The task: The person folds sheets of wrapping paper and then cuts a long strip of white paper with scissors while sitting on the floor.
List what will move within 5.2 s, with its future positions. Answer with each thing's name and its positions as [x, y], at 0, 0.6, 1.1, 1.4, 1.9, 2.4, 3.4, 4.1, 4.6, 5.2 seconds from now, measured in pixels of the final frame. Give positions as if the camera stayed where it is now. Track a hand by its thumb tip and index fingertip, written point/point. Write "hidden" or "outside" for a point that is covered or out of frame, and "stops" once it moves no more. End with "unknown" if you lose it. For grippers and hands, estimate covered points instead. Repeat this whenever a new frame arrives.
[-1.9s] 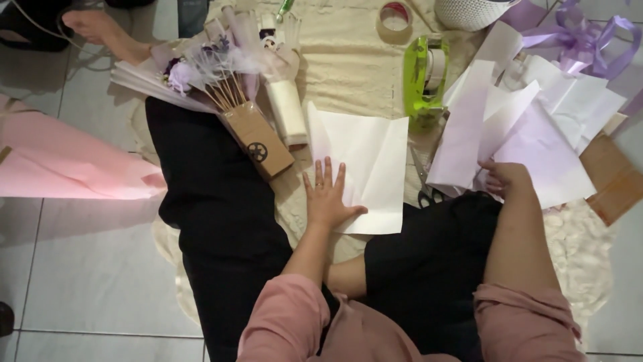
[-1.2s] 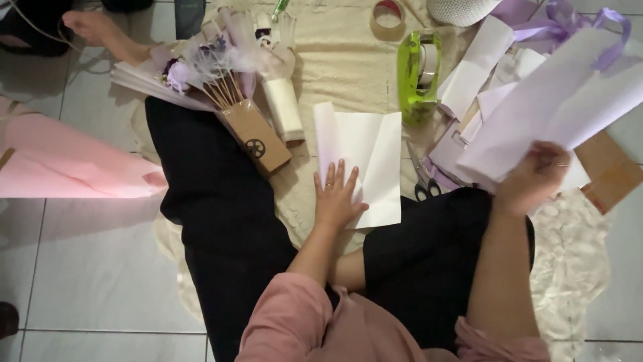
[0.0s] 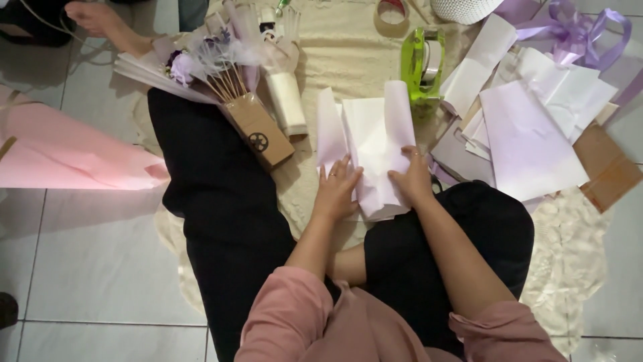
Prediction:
white and lilac wrapping paper sheet: [334, 141] [347, 146] [398, 125] [373, 130] [333, 138] [329, 143] hidden hidden hidden hidden
lilac and white wrapping paper sheet with folded sides: [380, 153] [435, 114] [352, 138] [370, 149] [369, 161] [367, 153] [357, 158] [356, 165] [352, 164] [360, 160]
left hand: [359, 206]/[362, 169] [347, 196]/[348, 152] [326, 165]/[339, 165] [358, 175]/[356, 153] [375, 173]/[343, 154] [342, 179]/[338, 175] [330, 194]/[309, 157] [326, 191]/[311, 157] [326, 192]/[310, 159] [336, 193]/[336, 165]
right hand: [389, 173]/[405, 149] [444, 155]/[467, 129] [371, 171]/[381, 143] [385, 172]/[402, 143] [386, 175]/[389, 163] [382, 179]/[385, 160] [349, 198]/[386, 159] [352, 207]/[380, 158] [345, 188]/[375, 150] [344, 189]/[373, 150]

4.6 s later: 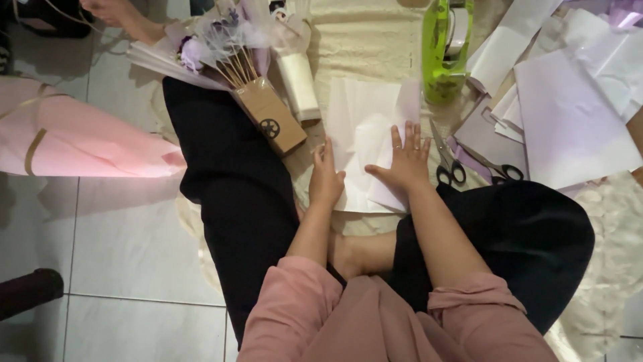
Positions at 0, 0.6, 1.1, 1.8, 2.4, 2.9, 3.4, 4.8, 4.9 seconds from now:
left hand: [343, 173]/[325, 138] [353, 173]/[353, 144] [337, 167]/[322, 146] [368, 165]/[359, 140] [349, 137]/[341, 118] [371, 141]/[369, 117] [366, 162]/[364, 138] [363, 198]/[361, 144] [359, 200]/[361, 145]
right hand: [362, 169]/[395, 128] [361, 169]/[393, 127] [361, 169]/[394, 128] [365, 170]/[384, 136] stops

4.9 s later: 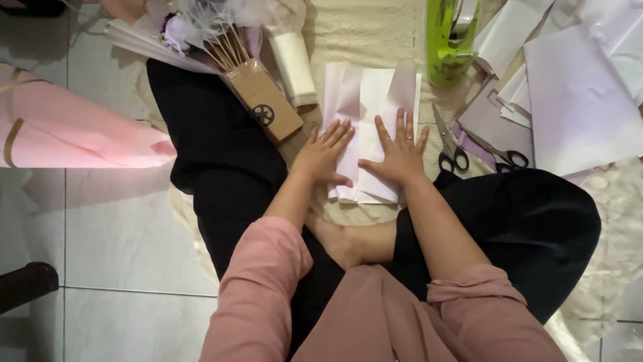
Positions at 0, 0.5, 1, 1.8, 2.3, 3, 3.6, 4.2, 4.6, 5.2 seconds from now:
left hand: [353, 188]/[354, 131] [348, 192]/[349, 128] [350, 193]/[349, 126] [351, 123]/[350, 99] [351, 104]/[345, 77] [338, 196]/[340, 142] [339, 205]/[338, 146] [343, 205]/[333, 145] [342, 205]/[341, 147] [342, 199]/[340, 143]
right hand: [355, 162]/[376, 117] [354, 161]/[376, 117] [353, 165]/[372, 128] [347, 188]/[369, 137] [348, 186]/[370, 136] [340, 183]/[363, 133] [339, 190]/[332, 180] [349, 160]/[334, 145] [350, 129]/[338, 113] [342, 88]/[336, 71]

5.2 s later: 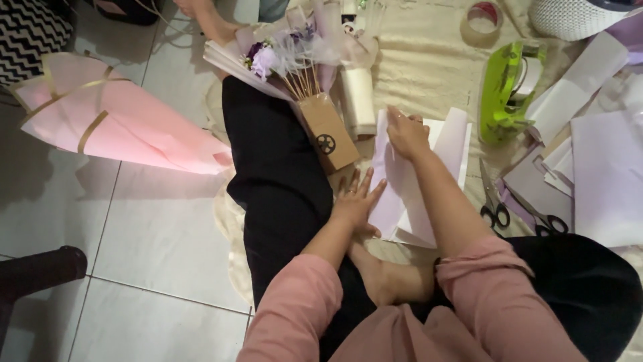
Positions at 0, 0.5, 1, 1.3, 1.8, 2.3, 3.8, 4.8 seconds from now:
white and lilac wrapping paper sheet: [491, 214] [491, 214] [428, 226] [427, 226] [438, 218] [439, 213] [435, 211] [443, 229]
lilac and white wrapping paper sheet with folded sides: [417, 178] [411, 178] [514, 168] [537, 174] [540, 164] [540, 160] [551, 181] [551, 181]
left hand: [380, 237]/[386, 181] [380, 238]/[381, 179] [379, 213]/[372, 183] [376, 211]/[365, 176] [379, 207]/[351, 180] [357, 198]/[347, 195] [351, 199]/[347, 178] [360, 213]/[345, 186]
right hand: [393, 127]/[388, 110] [430, 201]/[442, 198] [513, 201]/[521, 191] [529, 203]/[539, 188] [530, 197]/[541, 184] [529, 195]/[539, 180] [416, 209]/[421, 187] [449, 217]/[464, 185]

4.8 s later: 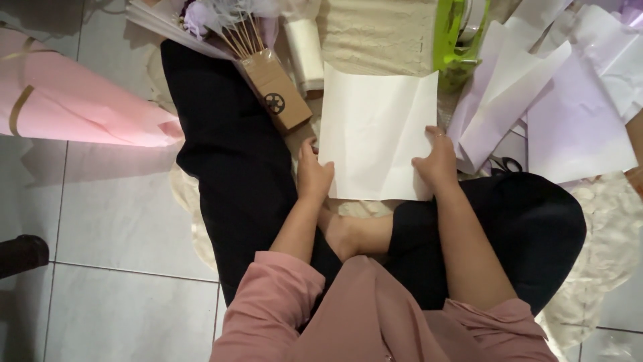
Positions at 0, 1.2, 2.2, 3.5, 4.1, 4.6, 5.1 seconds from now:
white and lilac wrapping paper sheet: [378, 136] [363, 131] [362, 127] [355, 120] [324, 115] stops
lilac and white wrapping paper sheet with folded sides: [497, 101] [497, 101] [497, 101] [497, 101] [533, 82] [403, 126] [389, 140]
left hand: [330, 164]/[312, 139] [327, 166]/[309, 138] [321, 154]/[316, 139] [312, 146]/[297, 127] [331, 152]/[318, 133] [370, 173]/[357, 147] [363, 175]/[353, 148]
right hand: [416, 159]/[429, 126] [373, 171]/[381, 144] [365, 158]/[361, 131] [478, 123]/[500, 116] [495, 136]/[516, 115] [421, 184]/[428, 162] [410, 169]/[419, 155]

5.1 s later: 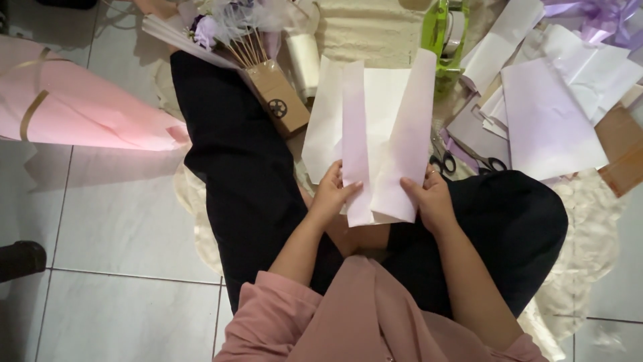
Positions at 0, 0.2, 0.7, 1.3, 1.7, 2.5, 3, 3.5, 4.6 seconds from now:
white and lilac wrapping paper sheet: [325, 126] [325, 126] [325, 126] [325, 126] [325, 126] [325, 126] [325, 126] [325, 126] [359, 127]
lilac and white wrapping paper sheet with folded sides: [386, 143] [385, 144] [388, 140] [372, 137] [371, 135] [370, 129] [276, 107] [370, 160] [499, 115]
left hand: [360, 183]/[349, 158] [355, 180]/[334, 143] [352, 184]/[347, 148] [351, 186]/[337, 143] [334, 172]/[313, 144] [344, 163]/[326, 158] [276, 144]/[271, 133] [362, 186]/[354, 166] [322, 164]/[309, 150]
right hand: [404, 177]/[411, 164] [400, 178]/[407, 166] [405, 175]/[414, 160] [391, 189]/[402, 163] [401, 184]/[413, 160] [390, 185]/[401, 155] [389, 184]/[386, 175] [409, 168]/[401, 161] [499, 141]/[539, 133]

